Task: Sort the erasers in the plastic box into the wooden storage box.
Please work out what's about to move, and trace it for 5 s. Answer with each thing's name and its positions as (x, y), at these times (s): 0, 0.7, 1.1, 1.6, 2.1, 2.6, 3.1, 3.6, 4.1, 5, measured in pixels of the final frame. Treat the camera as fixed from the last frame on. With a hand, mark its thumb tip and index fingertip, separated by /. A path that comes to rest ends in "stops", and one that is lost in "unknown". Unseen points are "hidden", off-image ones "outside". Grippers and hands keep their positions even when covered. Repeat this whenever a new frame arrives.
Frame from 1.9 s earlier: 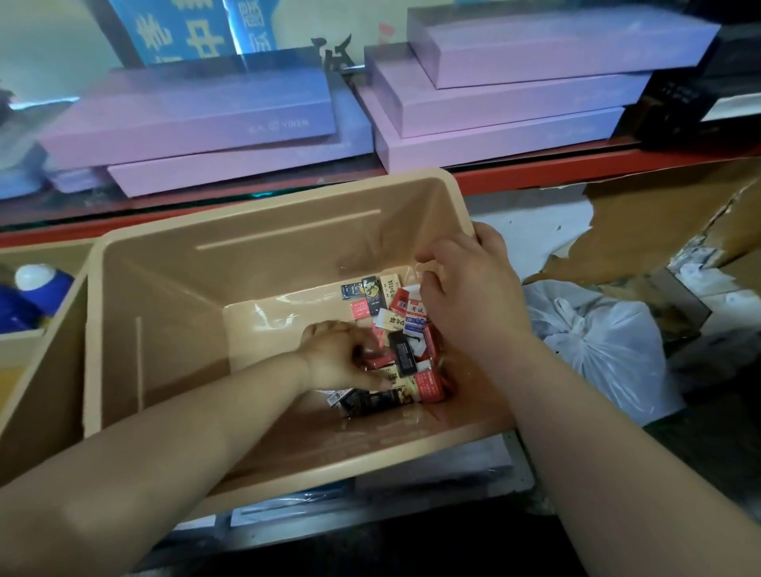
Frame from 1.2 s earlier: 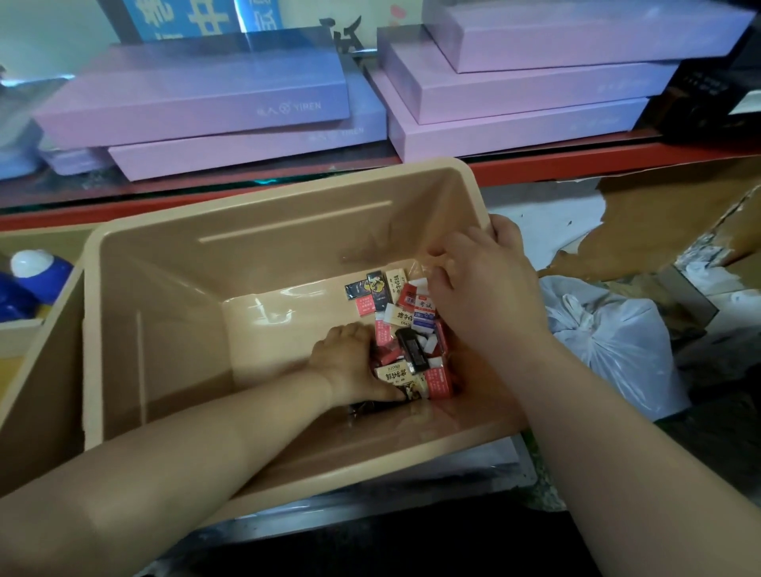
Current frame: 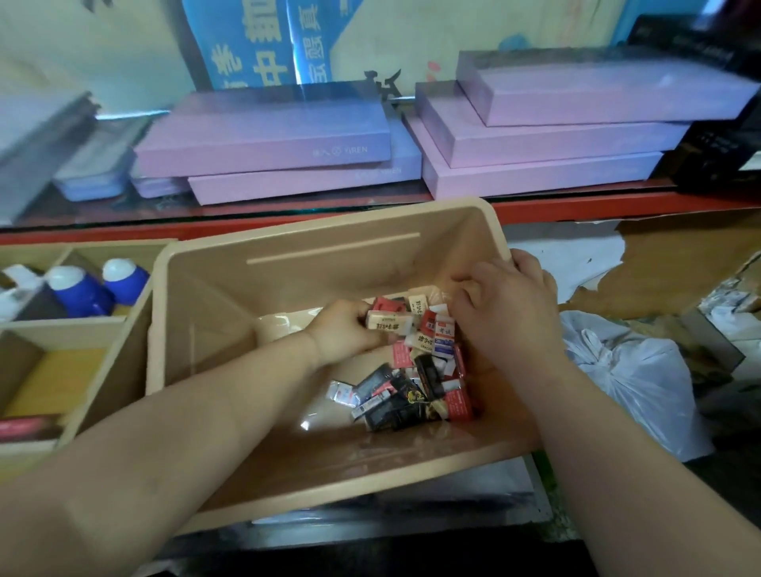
tan plastic box: (339, 363) (356, 326) (356, 326) (356, 326) (356, 326) (356, 326) (356, 326) (366, 343) (343, 354) (331, 355)
cream eraser: (389, 322) outside outside outside outside stops
red wrapped eraser: (386, 307) outside hidden outside outside outside hidden hidden hidden hidden
left hand: (393, 340)/(393, 333) outside outside outside outside outside outside (286, 344)/(307, 349) (416, 360)/(391, 327) (456, 320)/(427, 309)
right hand: (459, 284)/(455, 273) outside outside outside outside outside outside (472, 308)/(469, 269) (491, 316)/(471, 290) (496, 322)/(464, 306)

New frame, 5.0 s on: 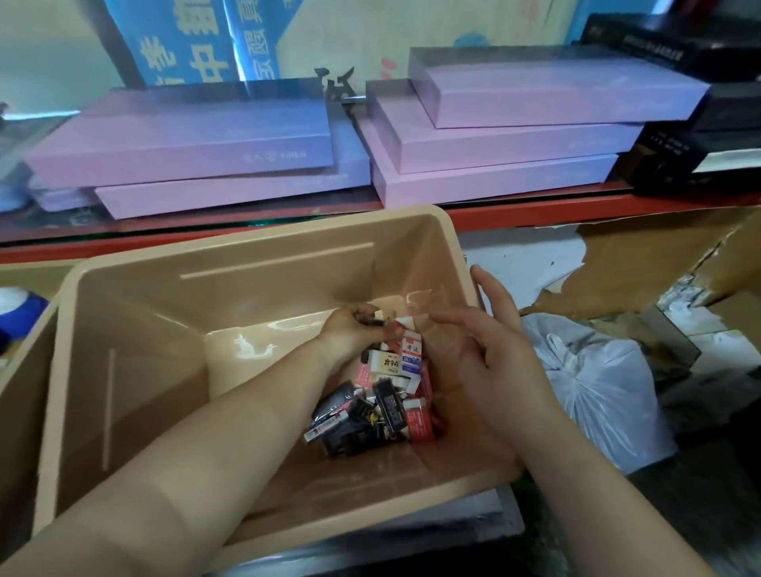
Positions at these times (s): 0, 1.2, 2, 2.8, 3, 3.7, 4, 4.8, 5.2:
tan plastic box: (279, 381) (277, 382) (92, 368) stops
red wrapped eraser: hidden (392, 345) (195, 355) hidden hidden outside outside stops
cream eraser: hidden (398, 325) (199, 287) hidden hidden hidden hidden outside outside
black eraser with gold print: (369, 318) (371, 324) (143, 320) hidden hidden hidden hidden hidden hidden
left hand: (416, 334)/(389, 321) (390, 347)/(386, 317) (236, 330)/(206, 267) unknown
right hand: (454, 340)/(418, 325) (446, 335)/(422, 325) (201, 381)/(198, 328) unknown

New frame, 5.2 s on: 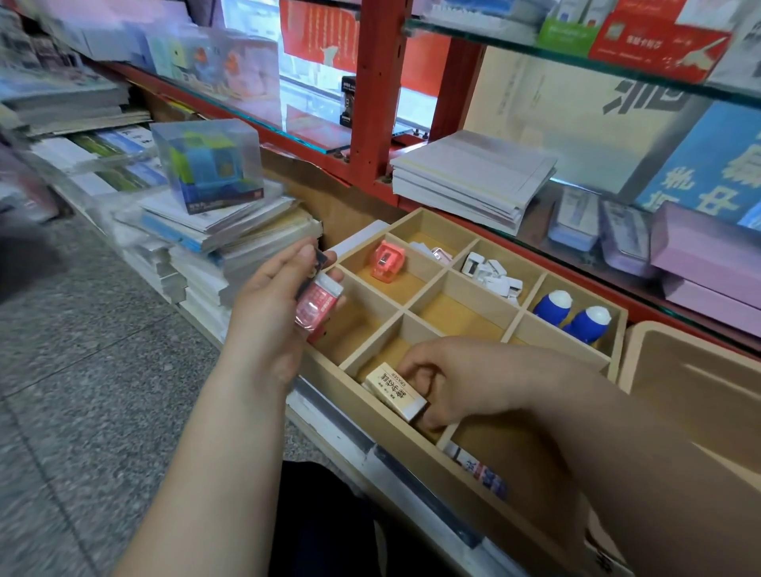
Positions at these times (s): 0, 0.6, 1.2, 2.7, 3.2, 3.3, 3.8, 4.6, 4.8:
cream eraser: (395, 391) (380, 373) stops
black eraser with gold print: (319, 262) (350, 274) (489, 278) (436, 321) stops
pink and white eraser: (316, 302) (353, 311) (396, 325) (515, 323) (517, 372) stops
left hand: (312, 244)/(322, 236) (340, 240)/(367, 252) (391, 245)/(410, 262) (477, 294)/(503, 255) (499, 352)/(518, 314) (500, 351)/(518, 314) (508, 350)/(522, 315) (520, 361)/(554, 352) (537, 369)/(542, 353)
right hand: (411, 426)/(378, 384) (406, 296)/(398, 263) (493, 269)/(503, 257) (510, 315)/(519, 306) (518, 353)/(508, 351) (515, 359)/(506, 353) (584, 352)/(566, 335) (600, 376)/(571, 360) (526, 369)/(515, 351)

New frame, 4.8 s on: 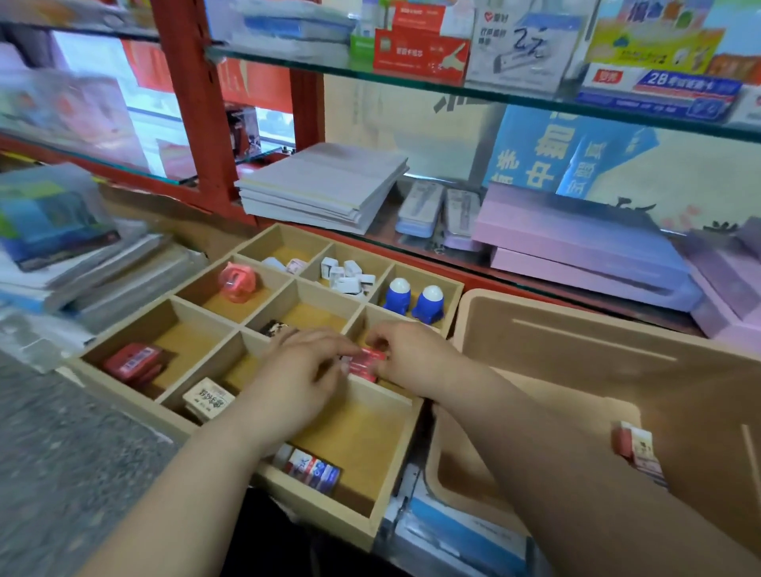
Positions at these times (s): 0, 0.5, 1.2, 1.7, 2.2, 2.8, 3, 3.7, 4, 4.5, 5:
tan plastic box: (601, 422) (601, 422) (601, 422) (601, 422) (563, 426) (533, 427) (530, 425) (527, 424) (525, 425) (523, 429) (542, 428)
pink and white eraser: (366, 360) (383, 351) (356, 368) stops
blue and white eraser: hidden hidden hidden hidden (665, 477) (665, 477) (665, 477) (653, 471) (632, 458) (613, 425) (690, 390)
left hand: (354, 356)/(371, 339) (365, 354)/(389, 344) (351, 368)/(363, 309) (395, 379)/(412, 359) (594, 466)/(614, 415) (637, 533)/(632, 452) (646, 524)/(636, 446) (631, 475)/(654, 443) (619, 464)/(633, 442) (605, 429)/(608, 427) (664, 389)/(683, 386)
right hand: (364, 357)/(359, 342) (378, 350)/(382, 341) (371, 348)/(340, 338) (547, 369)/(514, 351) (757, 454)/(760, 399) (744, 450)/outside (741, 452)/outside (743, 450)/outside (742, 446)/outside (751, 443)/outside (747, 414)/outside

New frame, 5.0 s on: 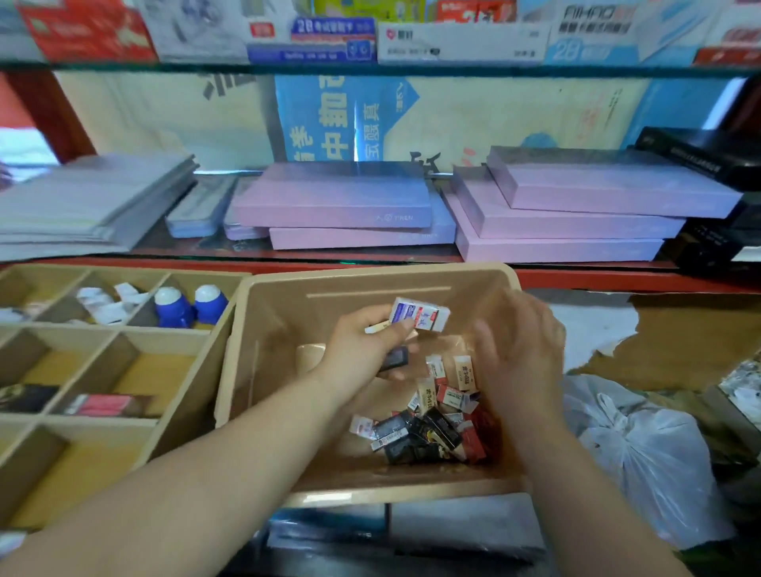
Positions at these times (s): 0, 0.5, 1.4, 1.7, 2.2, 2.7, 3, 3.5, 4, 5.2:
tan plastic box: (375, 387) (409, 353) stops
blue and white eraser: (420, 315) (155, 356) (25, 507) (23, 521) (36, 515) stops
cream eraser: (383, 328) (84, 397) outside outside outside (5, 448) outside outside outside outside
black eraser with gold print: (394, 358) (126, 426) hidden hidden outside outside outside outside outside (3, 348)
left hand: (413, 320)/(423, 313) (159, 356)/(161, 352) outside outside outside outside outside outside outside outside
right hand: (478, 319)/(497, 284) (193, 360)/(161, 374) outside/(3, 477) outside/(16, 496) outside (26, 434)/outside (4, 391)/outside outside outside (19, 333)/(2, 328)

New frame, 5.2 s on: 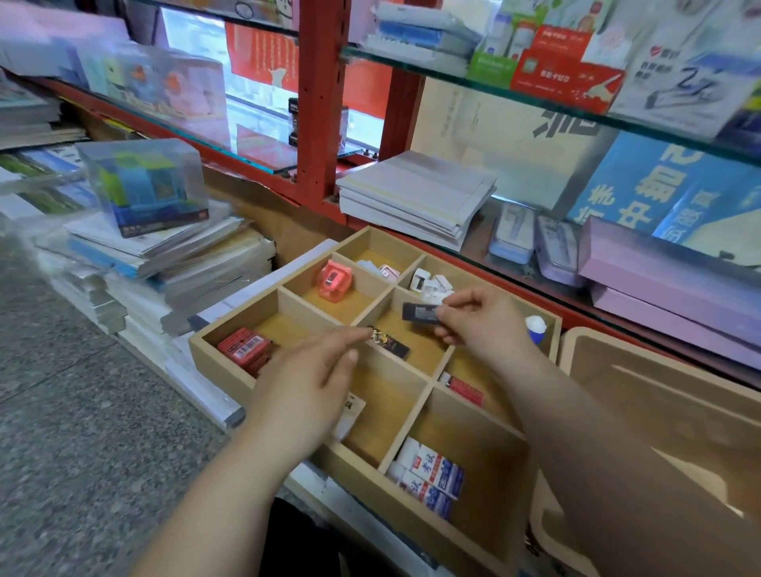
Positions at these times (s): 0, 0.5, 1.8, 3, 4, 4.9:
tan plastic box: (660, 458) (660, 458) (679, 499) (654, 492) (681, 477) (681, 477)
black eraser with gold print: (422, 313) (390, 331) hidden hidden (394, 334) (394, 334)
black wrapped eraser: hidden hidden hidden hidden (690, 400) (426, 303)
bunch of assorted erasers: hidden hidden (640, 540) (614, 543) (621, 417) (310, 305)
left hand: (357, 340)/(388, 317) (370, 356)/(387, 319) (651, 576)/(636, 500) outside/(639, 532) (658, 413)/(670, 404) (331, 287)/(323, 280)
right hand: (431, 305)/(436, 299) (408, 323)/(400, 321) outside outside (698, 412)/(709, 407) (416, 291)/(409, 272)

